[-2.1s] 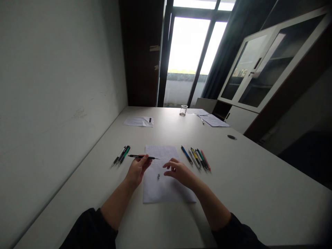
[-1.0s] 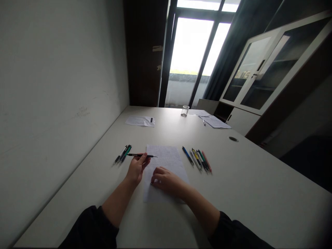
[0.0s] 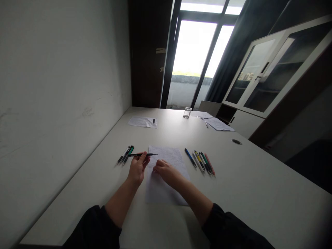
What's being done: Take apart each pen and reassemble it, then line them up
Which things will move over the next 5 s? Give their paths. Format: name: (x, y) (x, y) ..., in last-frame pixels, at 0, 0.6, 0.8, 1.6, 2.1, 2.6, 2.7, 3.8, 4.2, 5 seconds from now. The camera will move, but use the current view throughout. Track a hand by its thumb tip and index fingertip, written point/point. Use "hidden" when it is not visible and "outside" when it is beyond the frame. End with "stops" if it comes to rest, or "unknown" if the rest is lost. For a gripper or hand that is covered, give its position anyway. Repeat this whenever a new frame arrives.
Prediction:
black pen barrel: (141, 155) (144, 156) (144, 156) (142, 154) (143, 155) (147, 157) (147, 157) (141, 155) (145, 156) (162, 164)
small pen spring: hidden hidden (161, 160) (162, 170) stops
thin pen ink refill: hidden hidden hidden hidden hidden (163, 163) (163, 162) (172, 173) (174, 176) (174, 176)
black pen grip sleeve: (150, 154) (153, 158) (154, 158) (150, 156) (152, 156) (157, 161) (156, 160) (150, 158) (154, 159) (170, 170)
left hand: (146, 153)/(144, 154) (150, 155)/(149, 156) (151, 154)/(148, 155) (146, 153)/(142, 154) (147, 153)/(144, 154) (154, 156)/(150, 156) (153, 156)/(150, 156) (147, 154)/(145, 154) (151, 156)/(149, 157) (169, 169)/(168, 168)
right hand: (156, 171)/(153, 172) (162, 161)/(161, 157) (163, 161)/(162, 162) (164, 172)/(164, 174) (167, 165)/(168, 166) (165, 165)/(165, 166) (166, 164)/(166, 167) (176, 180)/(172, 180) (176, 176)/(174, 177) (172, 173)/(170, 172)

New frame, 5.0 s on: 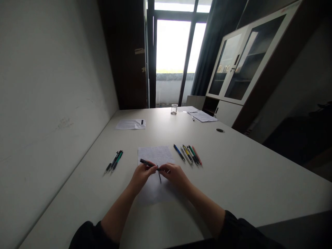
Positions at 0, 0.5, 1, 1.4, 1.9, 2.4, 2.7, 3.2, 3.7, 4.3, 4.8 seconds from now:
black pen barrel: (150, 165) (157, 164) (162, 161) (165, 161) (166, 158) (162, 161) (160, 160) (150, 153) (156, 156) (181, 160) (172, 169)
black pen grip sleeve: (158, 169) (160, 169) (162, 169) (164, 168) (165, 165) (164, 167) (165, 166) (167, 168) stops
left hand: (157, 168)/(155, 167) (160, 165)/(159, 161) (163, 163)/(164, 162) (160, 160)/(161, 156) (151, 155)/(153, 155) (163, 165)/(164, 159) (159, 161)/(160, 157) (145, 153)/(146, 153) (151, 156)/(150, 155) (139, 154)/(139, 154) (130, 157)/(130, 158)
right hand: (161, 172)/(159, 170) (163, 172)/(161, 172) (164, 169)/(163, 169) (166, 168)/(165, 168) (167, 166)/(166, 166) (166, 170)/(164, 168) (168, 168)/(167, 167) (170, 169)/(169, 168) (170, 164)/(168, 158) (183, 163)/(180, 161) (177, 177)/(175, 173)

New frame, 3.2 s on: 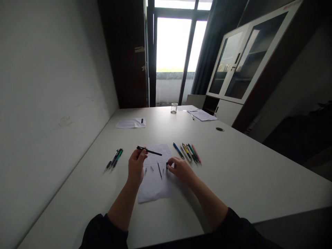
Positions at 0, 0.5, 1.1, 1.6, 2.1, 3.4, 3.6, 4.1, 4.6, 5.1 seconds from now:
black pen barrel: (149, 151) (156, 154) (180, 157) (172, 167) (173, 168) (174, 157) (168, 159) (152, 167) (145, 162) (147, 163)
left hand: (145, 151)/(146, 151) (150, 154)/(150, 153) (138, 152)/(139, 151) (130, 155)/(131, 155) (131, 157)/(131, 157) (134, 158)/(135, 158) (141, 164)/(141, 156) (149, 170)/(151, 168) (144, 165)/(147, 163) (145, 166)/(149, 164)
right hand: (170, 167)/(168, 166) (169, 161)/(167, 156) (182, 160)/(179, 158) (176, 174)/(174, 170) (181, 166)/(181, 169) (180, 163)/(181, 165) (176, 163)/(177, 163) (159, 170)/(158, 166) (167, 166)/(165, 163) (167, 163)/(167, 161)

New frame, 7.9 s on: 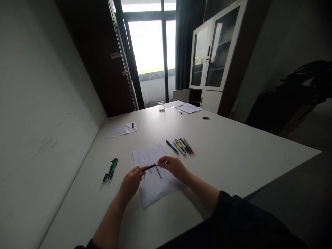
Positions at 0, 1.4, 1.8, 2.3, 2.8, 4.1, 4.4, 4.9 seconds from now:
black pen barrel: (145, 169) (145, 170) (145, 169) (145, 169) (143, 166) stops
thin pen ink refill: (158, 172) (158, 172) (158, 172) (158, 172) (158, 172) (159, 166) (160, 156) (154, 151)
black pen grip sleeve: (152, 166) (152, 166) (152, 166) (152, 166) (148, 162) (144, 160) (145, 161) (146, 162)
right hand: (158, 165)/(159, 164) (160, 161)/(161, 160) (160, 163)/(160, 162) (158, 165)/(157, 163) (160, 169)/(156, 168) (162, 172)/(161, 172) (162, 160)/(160, 159) (160, 149)/(159, 149)

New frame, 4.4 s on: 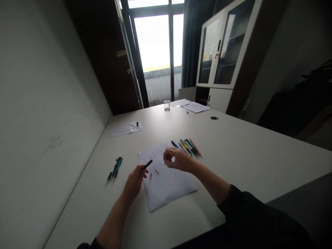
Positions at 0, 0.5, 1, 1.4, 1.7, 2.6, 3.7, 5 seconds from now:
silver pen tip cone: (150, 176) (150, 176) (150, 176) (150, 176) (150, 176) (150, 176) (150, 176) (155, 161)
small pen spring: (157, 172) (157, 172) (157, 172) (157, 172) (156, 172) (156, 159) (154, 161) hidden
thin pen ink refill: (165, 160) (160, 154) (155, 160) hidden hidden hidden hidden hidden
right hand: (167, 162)/(166, 161) (165, 151)/(164, 151) (156, 164)/(154, 157) (156, 167)/(155, 165) (156, 173)/(153, 171) (159, 158)/(160, 155) (155, 165)/(154, 161) (157, 161)/(155, 160)

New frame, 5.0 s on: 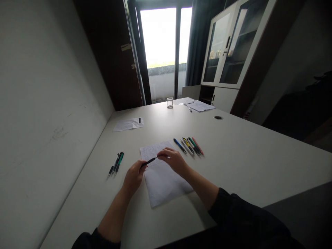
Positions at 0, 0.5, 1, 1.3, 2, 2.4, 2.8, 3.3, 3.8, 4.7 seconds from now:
black pen barrel: (146, 163) (148, 164) (149, 164) (149, 164) (149, 165) (150, 165) (150, 165) (151, 165) (152, 167) (174, 149)
silver pen tip cone: (158, 156) (157, 160) hidden hidden hidden hidden hidden hidden hidden (172, 164)
black pen grip sleeve: (152, 160) (153, 162) (154, 163) (154, 162) (155, 163) (155, 163) (154, 163) (155, 164) (158, 166) (172, 158)
left hand: (145, 167)/(148, 164) (146, 167)/(148, 165) (146, 167)/(149, 165) (146, 168)/(149, 165) (146, 168)/(149, 166) (147, 168)/(149, 166) (147, 168)/(149, 166) (146, 168)/(150, 165) (149, 170)/(150, 165) (135, 158)/(137, 158)
right hand: (159, 157)/(157, 156) (158, 160)/(156, 160) (157, 160)/(157, 161) (158, 161)/(158, 162) (158, 161)/(160, 164) (158, 161)/(160, 164) (158, 163)/(158, 162) (159, 163)/(161, 168) (156, 169)/(156, 167) (174, 151)/(177, 135)

